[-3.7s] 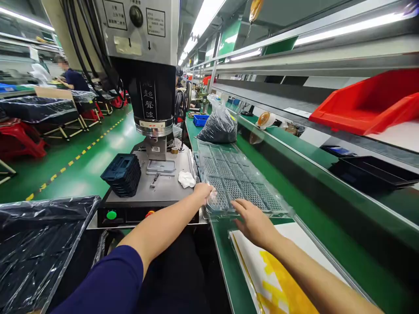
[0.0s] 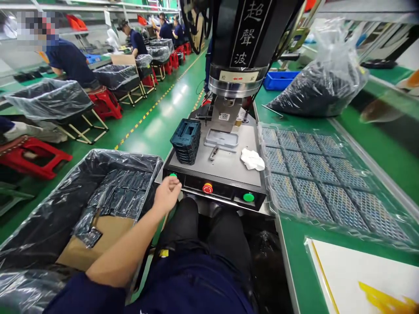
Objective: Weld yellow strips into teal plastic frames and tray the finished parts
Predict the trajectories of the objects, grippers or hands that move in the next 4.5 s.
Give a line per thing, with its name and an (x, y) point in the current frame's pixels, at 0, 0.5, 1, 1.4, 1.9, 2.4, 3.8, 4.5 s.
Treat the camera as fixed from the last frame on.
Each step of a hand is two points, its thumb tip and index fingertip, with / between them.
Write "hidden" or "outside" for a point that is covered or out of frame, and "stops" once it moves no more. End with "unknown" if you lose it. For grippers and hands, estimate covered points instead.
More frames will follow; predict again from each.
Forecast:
teal plastic frame: (186, 133) (188, 133) (179, 129) (194, 206) (212, 221) (222, 220) (232, 140) (223, 137)
yellow strip: hidden hidden hidden (246, 201) (231, 206) (214, 212) (229, 143) (221, 140)
left hand: (182, 184)/(178, 179) (179, 134)/(174, 139) (167, 134)/(169, 133) (195, 214)/(193, 204) (205, 210)/(212, 213) (211, 207)/(224, 210) (155, 203)/(144, 197) (154, 204)/(146, 197)

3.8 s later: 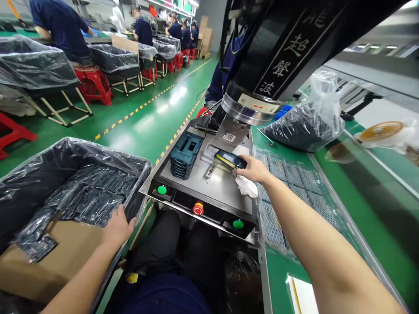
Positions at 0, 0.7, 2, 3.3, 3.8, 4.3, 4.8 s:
teal plastic frame: (230, 160) (221, 154) (227, 157) (227, 157) (221, 156) (220, 151) (231, 160)
yellow strip: (226, 161) (217, 156) (219, 157) hidden hidden (216, 151) (225, 164)
left hand: (133, 215)/(121, 205) (132, 216)/(123, 206) (174, 214)/(172, 196) (134, 210)/(126, 209) stops
right hand: (234, 170)/(236, 157) (223, 160)/(224, 154) (235, 223)/(232, 226) (236, 188)/(234, 188) (223, 161)/(227, 159) (223, 156)/(224, 156) (235, 170)/(234, 172)

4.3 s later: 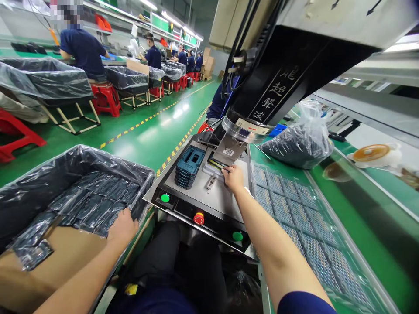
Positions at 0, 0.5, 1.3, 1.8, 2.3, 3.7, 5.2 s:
teal plastic frame: (221, 164) (230, 172) (200, 255) (195, 255) (193, 255) (273, 233) (272, 236)
yellow strip: (217, 164) (225, 175) (198, 245) (195, 246) (192, 245) (279, 231) (275, 232)
left hand: (136, 217)/(130, 215) (136, 217)/(129, 213) (195, 238)/(191, 236) (191, 241)/(187, 237) (189, 235)/(186, 224) (169, 214)/(163, 210) unknown
right hand: (223, 169)/(224, 169) (234, 182)/(233, 183) (205, 247)/(205, 248) (202, 249)/(200, 249) (204, 246)/(196, 243) (264, 240)/(284, 247) outside

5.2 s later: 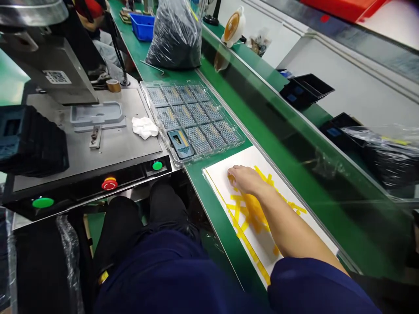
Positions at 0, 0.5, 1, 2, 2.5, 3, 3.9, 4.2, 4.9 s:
teal plastic frame: (10, 129) (69, 221) (129, 223) (139, 216) (129, 214) (120, 183) (105, 110) (104, 111) (101, 113)
yellow strip: hidden (228, 179) (214, 172) (108, 214) (108, 219) (98, 195) (91, 115) (92, 116) (82, 116)
right hand: (235, 181)/(230, 177) (232, 178)/(230, 178) (218, 164)/(215, 158) (135, 229)/(118, 234) (131, 223)/(123, 210) (134, 196)/(123, 173) (115, 117)/(112, 109) (113, 117)/(110, 109) (136, 169)/(143, 172)

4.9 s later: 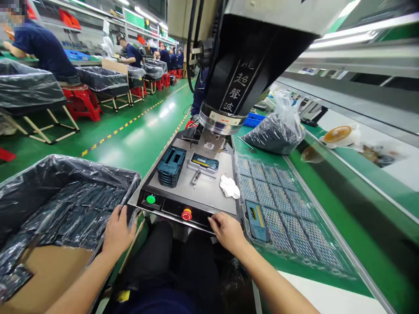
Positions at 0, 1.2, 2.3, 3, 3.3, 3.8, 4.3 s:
teal plastic frame: (205, 162) (205, 162) (207, 164) (204, 161) (203, 165) (201, 234) (190, 253)
yellow strip: (200, 163) hidden hidden (199, 162) (198, 168) (200, 226) (192, 244)
left hand: (133, 220)/(124, 206) (139, 211)/(130, 198) (125, 221)/(118, 219) (125, 221)/(119, 218) (125, 221)/(119, 218) (155, 216)/(151, 208) (183, 232)/(179, 234)
right hand: (210, 218)/(212, 224) (214, 233)/(212, 237) (210, 171)/(212, 168) (204, 164)/(204, 166) (204, 170)/(204, 173) (206, 223)/(209, 231) (198, 240)/(195, 244)

